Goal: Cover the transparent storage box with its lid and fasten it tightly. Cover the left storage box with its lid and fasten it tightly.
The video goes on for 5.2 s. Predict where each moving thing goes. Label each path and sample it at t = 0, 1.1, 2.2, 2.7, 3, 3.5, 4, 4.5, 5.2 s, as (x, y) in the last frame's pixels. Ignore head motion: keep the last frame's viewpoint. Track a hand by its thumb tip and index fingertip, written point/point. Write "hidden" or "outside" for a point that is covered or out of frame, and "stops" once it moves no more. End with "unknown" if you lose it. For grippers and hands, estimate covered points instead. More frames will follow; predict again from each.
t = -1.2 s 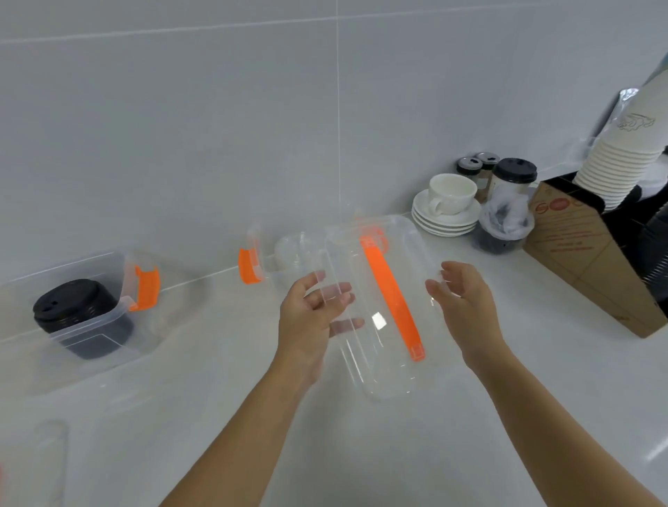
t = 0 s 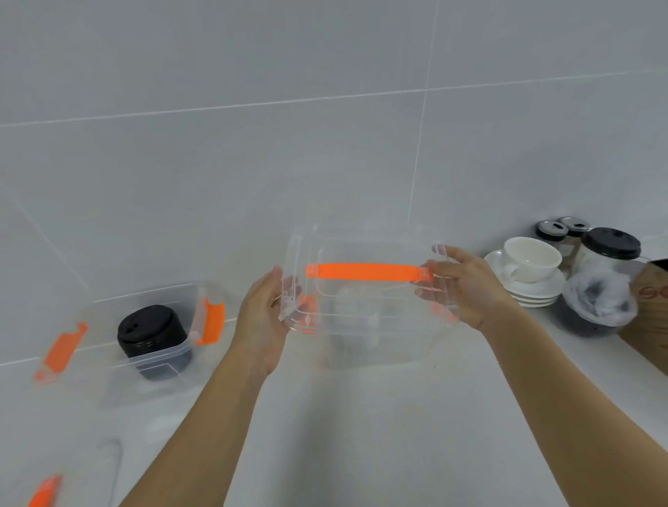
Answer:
clear lid with orange handle: (368, 277) (374, 296) (376, 298) (368, 297) (367, 296) (368, 290) stops
left hand: (284, 271)/(291, 274) (322, 293)/(321, 305) (319, 297)/(316, 313) (313, 294)/(304, 308) (310, 293)/(305, 309) (313, 305)/(294, 310) (182, 309)/(141, 267) outside outside
right hand: (424, 265)/(427, 247) (422, 275)/(424, 277) (422, 284)/(424, 301) (423, 277)/(428, 295) (424, 276)/(430, 293) (424, 269)/(430, 271) (287, 271)/(313, 209) (74, 412)/(116, 314) outside/(120, 458)

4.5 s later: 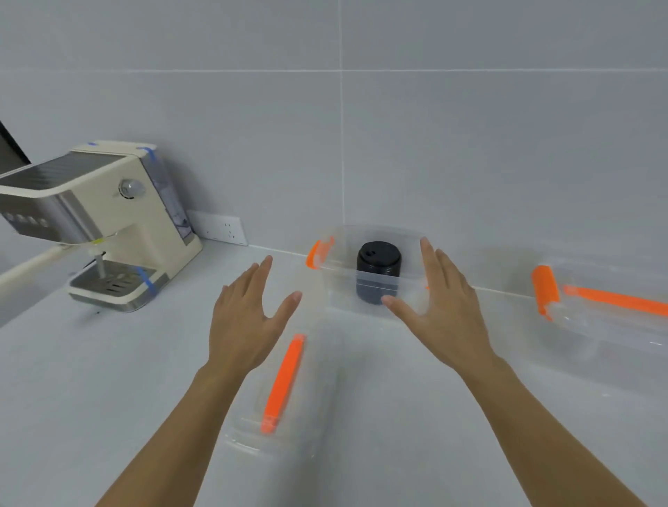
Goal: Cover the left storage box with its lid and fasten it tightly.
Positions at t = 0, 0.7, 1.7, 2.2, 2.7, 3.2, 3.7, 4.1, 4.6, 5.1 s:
clear lid with orange handle: (284, 387) (284, 387) (251, 318) (283, 246) (361, 201) (375, 229) (376, 240) (373, 251) (371, 257) (371, 258)
left hand: (296, 288)/(269, 251) (253, 368)/(223, 345) (213, 301)/(208, 263) (233, 199)/(236, 165) (261, 202)/(270, 191) (316, 228)/(314, 213) (324, 247)/(318, 225) (322, 248)/(317, 232) (320, 254)/(321, 239) (325, 250)/(322, 264)
right hand: (385, 294)/(424, 234) (302, 379)/(350, 346) (334, 269)/(357, 252) (361, 208)/(369, 193) (430, 194)/(440, 196) (430, 239)/(441, 234) (428, 248)/(440, 239) (423, 254)/(420, 265) (421, 255)/(421, 264) (416, 259)/(420, 273)

